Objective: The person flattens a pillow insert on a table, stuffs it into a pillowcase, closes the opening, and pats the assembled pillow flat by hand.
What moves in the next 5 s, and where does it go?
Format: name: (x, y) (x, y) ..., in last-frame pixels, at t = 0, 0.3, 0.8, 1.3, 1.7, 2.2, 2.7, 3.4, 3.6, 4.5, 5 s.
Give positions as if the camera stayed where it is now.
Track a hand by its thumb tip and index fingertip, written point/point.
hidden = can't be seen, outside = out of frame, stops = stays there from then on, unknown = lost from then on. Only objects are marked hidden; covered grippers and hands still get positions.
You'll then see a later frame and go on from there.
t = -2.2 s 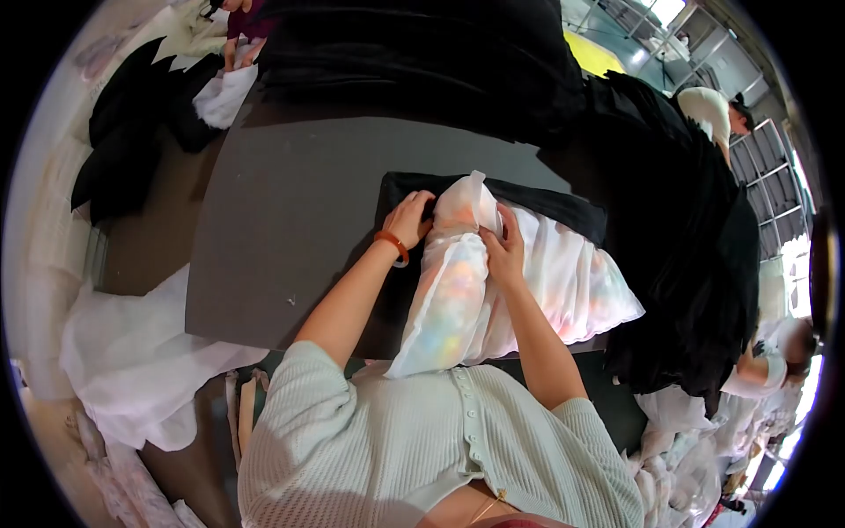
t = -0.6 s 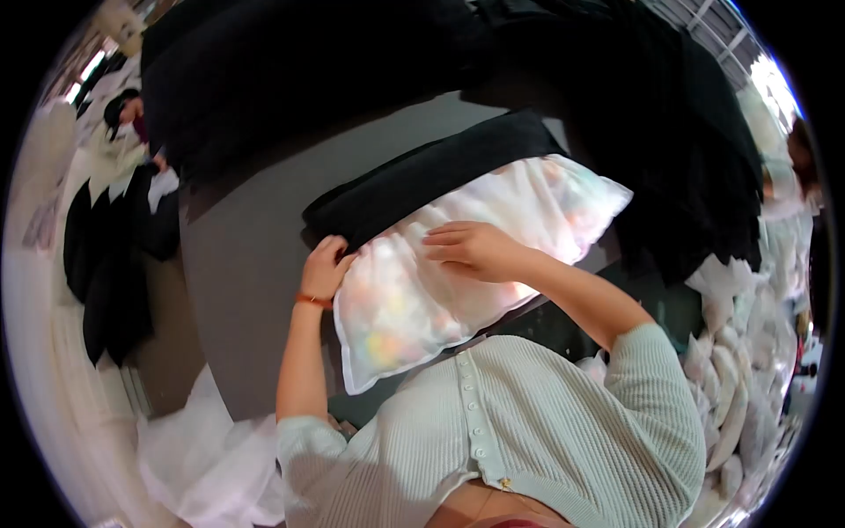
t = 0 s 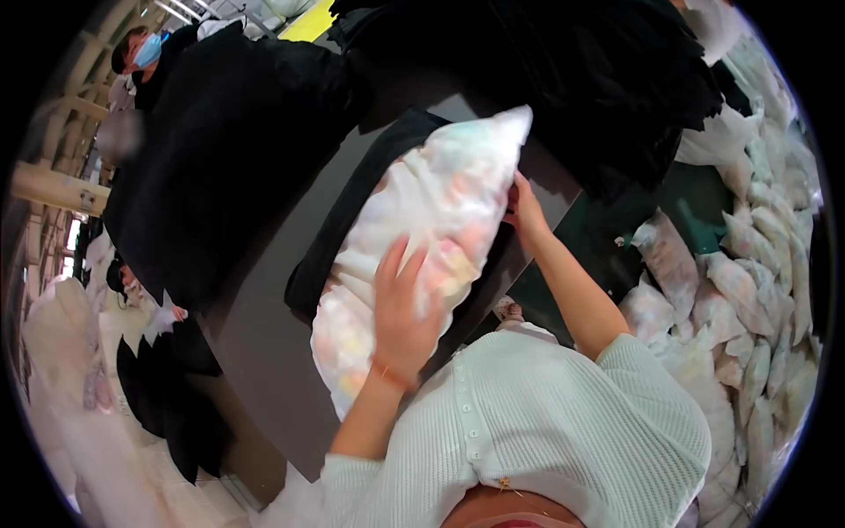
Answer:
white pillow insert with multicolored filling: (409, 251) (405, 229) (405, 225) (392, 223) (390, 258) (410, 266) (419, 254) (416, 268) (424, 263) (328, 236) (311, 253)
black velvet pillowcase: (357, 211) (458, 252) (437, 262) (438, 248) (449, 239) (456, 157) (476, 147) (471, 155) (464, 154) (384, 264) (396, 258)
left hand: (435, 298)/(419, 253) (424, 169)/(424, 117) (383, 177)/(396, 131) (365, 169)/(380, 136) (415, 201)/(422, 195) (452, 208)/(451, 200) (472, 178)/(477, 163) (463, 187)/(472, 176) (454, 181)/(467, 170) (314, 283)/(281, 289) (374, 291)/(369, 282)
right hand: (512, 172)/(497, 178) (459, 193)/(447, 177) (426, 213)/(414, 204) (430, 203)/(433, 203) (451, 188)/(448, 190) (440, 175)/(450, 170) (475, 186)/(483, 168) (449, 203)/(455, 186) (458, 193)/(464, 175) (412, 266)/(398, 262) (321, 250)/(270, 241)

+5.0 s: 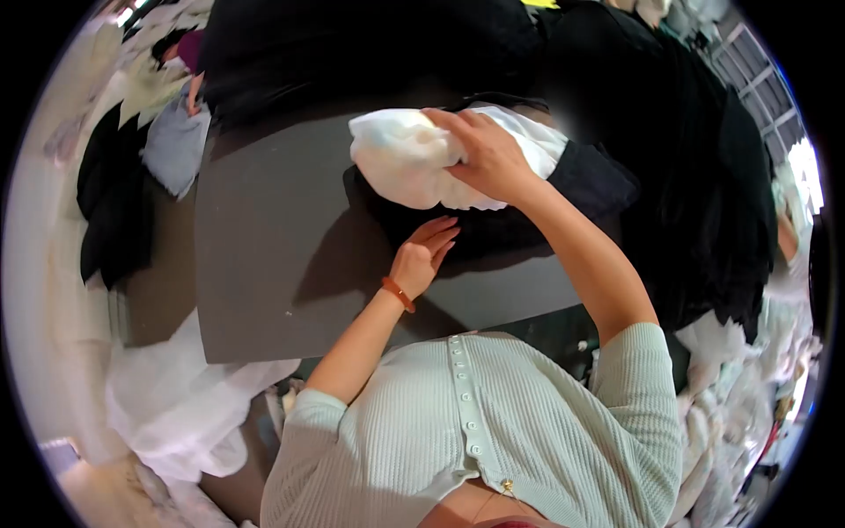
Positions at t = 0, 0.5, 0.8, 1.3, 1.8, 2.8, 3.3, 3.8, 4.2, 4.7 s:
white pillow insert with multicolored filling: (452, 161) (429, 169) (432, 186) (431, 237) (445, 231) (438, 246) (442, 249) (433, 236) (343, 248) (370, 247)
black velvet pillowcase: (495, 227) (478, 230) (475, 245) (395, 259) (357, 276) (374, 302) (440, 286) (466, 274) (420, 260) (386, 265)
left hand: (450, 236)/(452, 225) (453, 226)/(445, 208) (421, 267)/(411, 258) (407, 302)/(391, 302) (407, 291)/(383, 299) (378, 249)/(363, 265) (446, 275)/(418, 273) (470, 272)/(451, 267) (418, 247)/(412, 242) (300, 259)/(300, 258)
right hand: (456, 166)/(430, 116) (444, 168)/(392, 132) (458, 215)/(411, 223) (412, 303)/(399, 307) (424, 310)/(423, 311) (394, 302)/(378, 301) (497, 277)/(482, 265) (477, 222)/(481, 207) (405, 236)/(411, 234) (418, 239)/(422, 231)

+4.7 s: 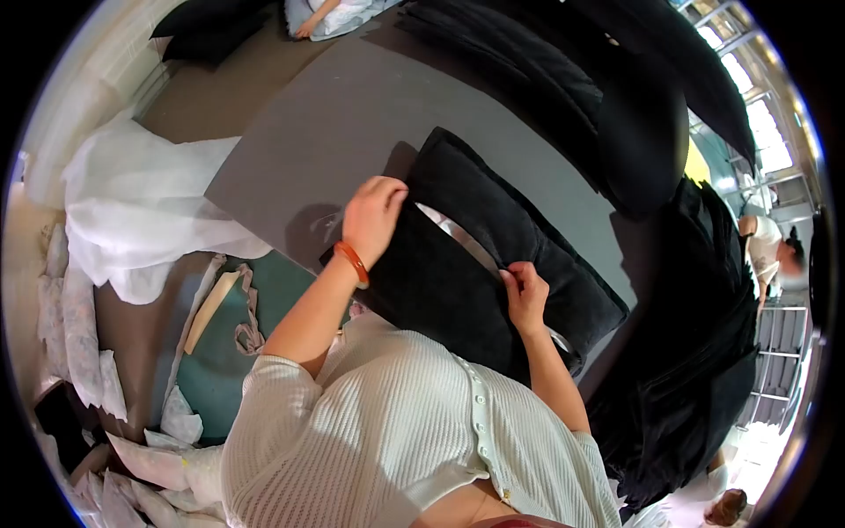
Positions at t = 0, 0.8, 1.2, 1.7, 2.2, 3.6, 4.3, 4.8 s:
white pillow insert with multicolored filling: (469, 246) (451, 228) (542, 304) (535, 283) hidden (548, 315) stops
left hand: (406, 201)/(405, 199) (409, 182)/(400, 188) (405, 184)/(399, 191) (410, 180)/(402, 186) (443, 203)/(442, 200) (413, 203)/(403, 194) (411, 192)/(397, 199) (422, 201)/(415, 201)
right hand: (503, 271)/(511, 269) (468, 206)/(469, 201) (440, 224)/(444, 211) (442, 211)/(444, 198) (465, 186)/(463, 188) (441, 227)/(440, 209) (449, 226)/(458, 224) (451, 228)/(460, 226)

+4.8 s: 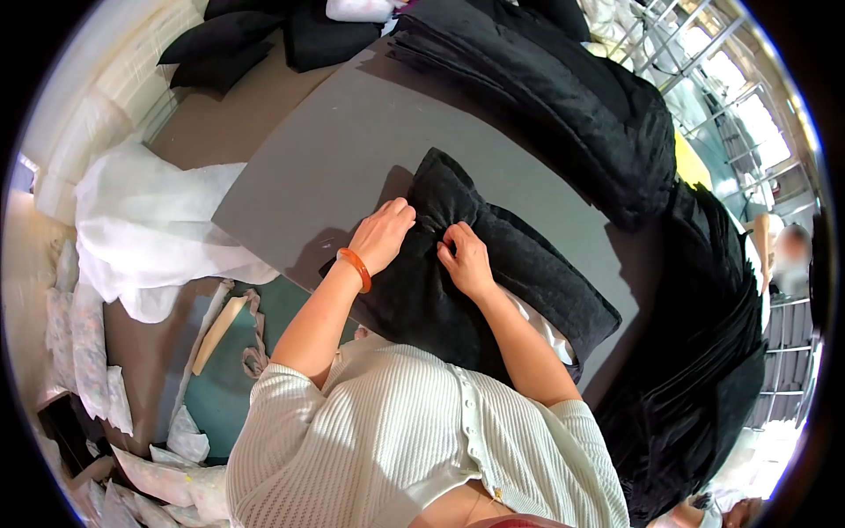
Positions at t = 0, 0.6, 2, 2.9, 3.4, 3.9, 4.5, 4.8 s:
black velvet pillowcase: (469, 277) (474, 276) (467, 277) (457, 279) (458, 281) (456, 278) (496, 289) (520, 311)
left hand: (411, 221)/(405, 221) (424, 219)/(423, 220) (424, 227)/(418, 231) (412, 225)/(415, 216) (418, 220)/(422, 214) (420, 226)/(421, 219) (414, 215)/(415, 210) (414, 219)/(417, 214)
right hand: (440, 246)/(449, 243) (449, 248)/(459, 246) (425, 237)/(439, 233) (433, 229)/(439, 231) (434, 226)/(443, 228) (435, 227)/(443, 228) (542, 309)/(546, 312) (590, 356)/(592, 362)

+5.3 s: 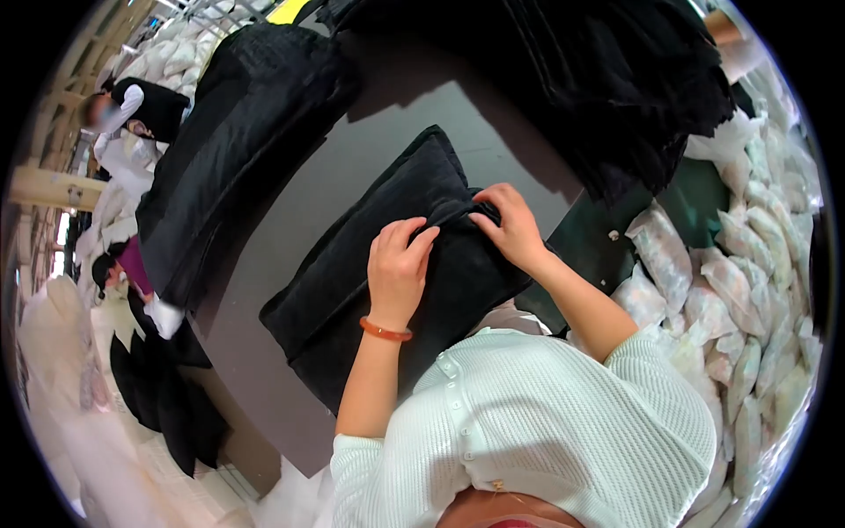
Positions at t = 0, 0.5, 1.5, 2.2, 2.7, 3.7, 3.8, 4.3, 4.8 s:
black velvet pillowcase: (396, 277) (409, 261) (410, 257) (406, 258) (405, 264) (389, 291) (386, 292) (320, 245) (363, 240)
left hand: (425, 244)/(430, 231) (468, 204)/(472, 197) (463, 198)/(460, 183) (434, 227)/(431, 215) (433, 226)/(435, 219) (300, 391)/(291, 378) (297, 381)/(289, 366) (248, 401)/(241, 378) (323, 365)/(325, 363)
right hand: (474, 218)/(478, 199) (458, 201)/(461, 188) (482, 191)/(483, 185) (464, 203)/(468, 177) (475, 201)/(471, 173) (477, 200)/(468, 186) (470, 200)/(454, 173) (454, 136)/(440, 95) (455, 144)/(462, 145)

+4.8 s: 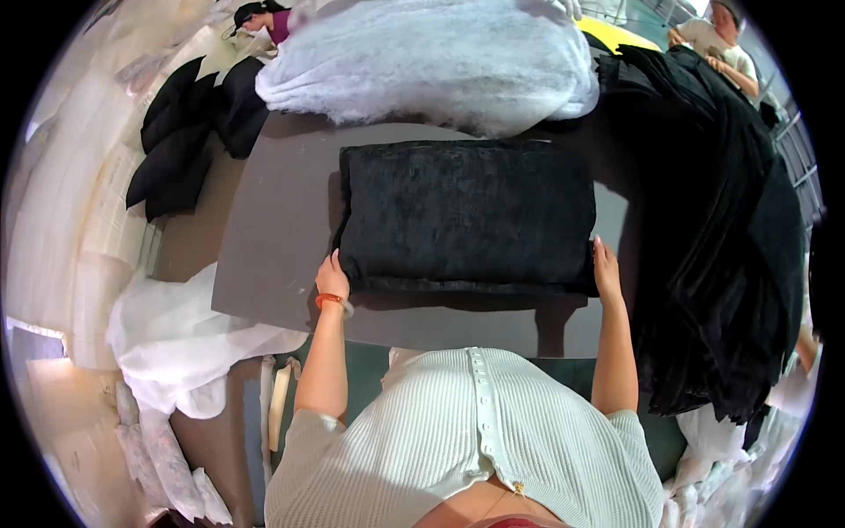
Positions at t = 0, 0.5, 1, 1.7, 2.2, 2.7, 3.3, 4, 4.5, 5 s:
black velvet pillowcase: (466, 216) (464, 254) (453, 257) (464, 254) stops
left hand: (338, 253)/(337, 254) (323, 285)/(322, 293) (309, 220)/(318, 233) (442, 229)/(423, 193) (432, 193)/(422, 161) (365, 206)/(356, 181) (409, 234)/(397, 204) (400, 230)/(392, 205) (400, 231)/(392, 205) unknown
right hand: (596, 240)/(595, 245) (591, 277)/(591, 287) (595, 219)/(587, 228) (493, 225)/(497, 189) (473, 233)/(477, 192) (523, 214)/(534, 184) (465, 260)/(463, 218) (631, 458)/(533, 411) (563, 513)/(524, 457) (503, 499)/(465, 427)

